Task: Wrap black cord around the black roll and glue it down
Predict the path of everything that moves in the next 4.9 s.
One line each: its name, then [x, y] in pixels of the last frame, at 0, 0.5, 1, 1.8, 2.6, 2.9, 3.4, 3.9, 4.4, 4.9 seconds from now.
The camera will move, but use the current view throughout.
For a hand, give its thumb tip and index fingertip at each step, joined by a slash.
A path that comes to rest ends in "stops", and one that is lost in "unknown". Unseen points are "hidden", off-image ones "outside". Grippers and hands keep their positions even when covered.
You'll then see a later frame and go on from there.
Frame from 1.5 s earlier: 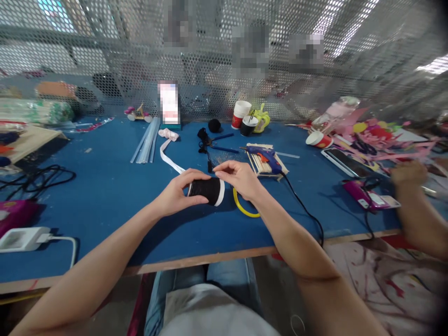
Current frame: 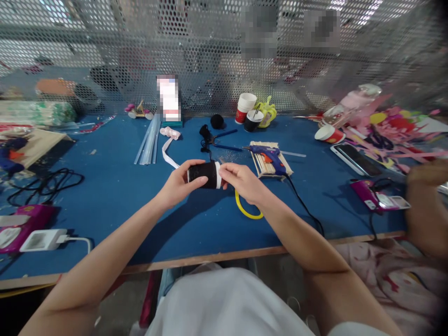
black cord-wrapped roll with white rim: [205, 175] [207, 180] [213, 187] [219, 207] [213, 201] [201, 180] [201, 180] [200, 180] stops
blue hot glue gun: [270, 154] [270, 154] [270, 154] [270, 154] [269, 154] [269, 154] [269, 153] [256, 153] [241, 176] [239, 182]
black cord: [211, 157] [214, 164] [215, 167] [211, 170] [207, 156] stops
left hand: [207, 177]/[205, 163] [210, 184]/[207, 169] [214, 197]/[215, 177] [220, 214]/[227, 195] [213, 205]/[220, 188] [204, 186]/[204, 168] [204, 187]/[202, 170] [204, 187]/[202, 171] [199, 183]/[198, 170] [200, 184]/[198, 170]
right hand: [219, 171]/[218, 179] [229, 169]/[222, 168] [229, 168]/[216, 174] [217, 152]/[202, 164] [215, 125]/[219, 136] [270, 149]/[273, 153] [273, 162]/[276, 159] [249, 165]/[250, 167] [235, 182]/[236, 183] [239, 185]/[232, 187]

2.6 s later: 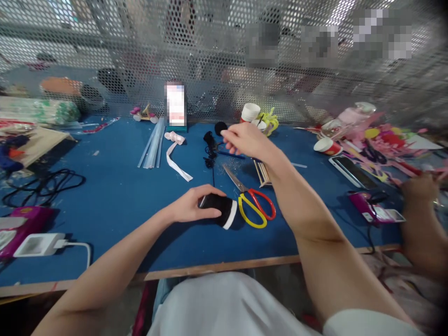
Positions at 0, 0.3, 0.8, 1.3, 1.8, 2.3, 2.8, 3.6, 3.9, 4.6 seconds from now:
black cord-wrapped roll with white rim: [219, 209] [208, 188] [207, 187] [206, 187] [202, 185] [202, 186] [203, 187] [203, 188] stops
blue hot glue gun: [273, 163] [273, 163] [272, 162] [261, 161] [245, 182] [243, 187] [243, 186] stops
left hand: [220, 213]/[226, 196] [211, 194]/[211, 176] [210, 194]/[208, 177] [209, 194]/[208, 177] [205, 190]/[203, 176] [205, 191]/[204, 176] [206, 192]/[205, 177] [206, 197]/[207, 179] [206, 199]/[208, 180] [206, 202]/[209, 183]
right hand: [223, 133]/[226, 144] [274, 159]/[276, 163] [276, 172]/[279, 168] [255, 175]/[255, 176] [241, 191]/[241, 191] [245, 193]/[236, 195] [246, 192]/[238, 194] [250, 192]/[239, 194] [248, 192]/[239, 193] [243, 192]/[244, 193]

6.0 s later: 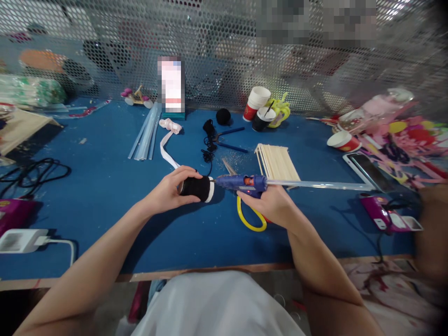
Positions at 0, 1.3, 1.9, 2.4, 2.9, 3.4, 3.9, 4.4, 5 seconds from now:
black cord-wrapped roll with white rim: [198, 189] [196, 185] [198, 185] [200, 188] [199, 187] [200, 187] [209, 198] [215, 206] [214, 208]
blue hot glue gun: [244, 184] [244, 188] [246, 183] [244, 179] [262, 159] [275, 155] [283, 162] stops
black cord: [208, 156] [208, 156] [208, 156] [208, 156] [208, 156] [208, 156] [208, 156] [208, 156] [218, 176]
left hand: [200, 199]/[203, 178] [199, 195]/[200, 175] [200, 197]/[201, 175] [201, 200]/[203, 178] [202, 198]/[203, 176] [202, 199]/[204, 177] [207, 213]/[215, 192] [210, 223]/[222, 205] [212, 224]/[218, 193]
right hand: [240, 193]/[243, 195] [243, 197]/[239, 197] [241, 192]/[245, 196] [241, 189]/[248, 196] [257, 171]/[259, 166] [275, 157]/[284, 160] [241, 170]/[234, 180] [220, 186]/[221, 192] [223, 183]/[223, 187]

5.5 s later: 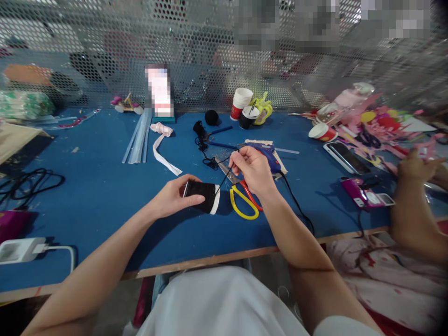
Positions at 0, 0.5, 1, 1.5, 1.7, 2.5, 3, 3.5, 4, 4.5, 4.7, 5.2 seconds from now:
black cord-wrapped roll with white rim: [202, 196] [206, 200] [208, 204] [208, 199] [209, 198] [207, 194] [204, 190] [204, 191] [197, 177] [196, 190] [201, 196] [208, 206]
black cord: [227, 168] [224, 169] [223, 169] [219, 169] [218, 169] [213, 166] [211, 165] [211, 165] [214, 167] [212, 168] [211, 167] [214, 173]
left hand: [204, 199]/[201, 186] [206, 210]/[206, 189] [209, 211]/[207, 194] [207, 214]/[207, 185] [207, 215]/[207, 185] [207, 213]/[206, 181] [206, 205]/[201, 177] [207, 206]/[201, 178] [201, 190]/[192, 167] [201, 194]/[200, 172] [204, 206]/[204, 176] [210, 221]/[217, 186]
right hand: [233, 153]/[236, 160] [224, 155]/[229, 163] [224, 153]/[228, 161] [218, 161]/[224, 168] [216, 164]/[222, 171] [211, 169]/[219, 176] [209, 173]/[217, 178] [209, 177]/[215, 178] [213, 185]/[210, 182] [221, 172]/[216, 178] [222, 167]/[208, 174] [225, 160]/[209, 170]

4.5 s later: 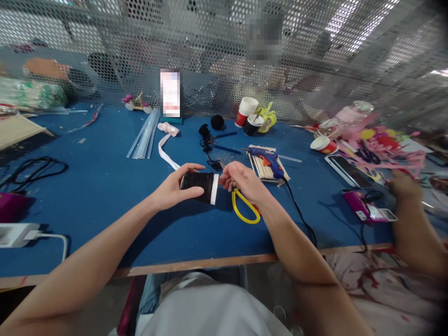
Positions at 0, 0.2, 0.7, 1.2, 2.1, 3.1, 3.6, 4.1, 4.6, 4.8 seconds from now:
black cord-wrapped roll with white rim: [200, 187] [204, 193] [211, 204] [207, 196] [201, 185] [195, 178] [195, 178] [195, 179] stops
blue hot glue gun: [269, 158] [269, 158] [269, 158] [269, 158] [269, 151] [238, 178] [237, 183] [237, 183] [239, 181] [238, 177]
left hand: [205, 190]/[205, 170] [207, 202]/[209, 174] [212, 219]/[221, 184] [212, 208]/[215, 183] [205, 197]/[205, 176] [198, 188]/[197, 169] [198, 188]/[197, 169] [197, 190]/[198, 170] [197, 192]/[199, 172] [197, 193]/[201, 173]
right hand: [226, 170]/[220, 177] [228, 166]/[212, 173] [231, 159]/[213, 169] [239, 156]/[235, 162] [272, 165]/[276, 159] [233, 187]/[238, 190] [233, 191]/[242, 195] [234, 190]/[240, 194] [235, 188]/[239, 192] [234, 186]/[239, 189]

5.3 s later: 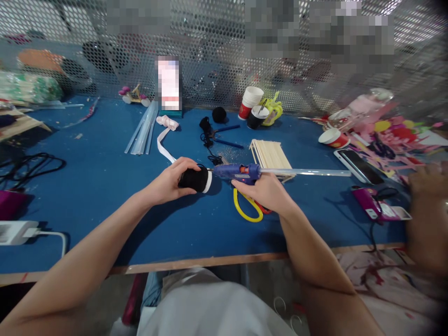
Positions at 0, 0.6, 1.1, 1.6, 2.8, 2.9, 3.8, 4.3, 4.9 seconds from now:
black cord-wrapped roll with white rim: [196, 179] [196, 179] [195, 178] [195, 177] [195, 177] [195, 177] [199, 180] [213, 195] [210, 196]
blue hot glue gun: [239, 173] [240, 173] [239, 180] [239, 182] [251, 170] [260, 155] [263, 148] [278, 156] [278, 156]
black cord: [216, 160] [216, 160] [216, 160] [216, 160] [216, 160] [216, 160] [216, 160] [215, 166] [230, 170]
left hand: [196, 191]/[201, 171] [196, 191]/[201, 171] [196, 191]/[200, 170] [197, 190]/[200, 169] [197, 189]/[199, 169] [197, 189]/[199, 169] [199, 193]/[203, 172] [207, 209]/[219, 191] [211, 209]/[215, 182]
right hand: [236, 182]/[243, 189] [236, 183]/[243, 190] [238, 190]/[240, 195] [237, 190]/[242, 195] [243, 183]/[250, 187] [254, 172]/[258, 171] [263, 150]/[262, 153] [220, 164]/[208, 180] [235, 159]/[236, 166]

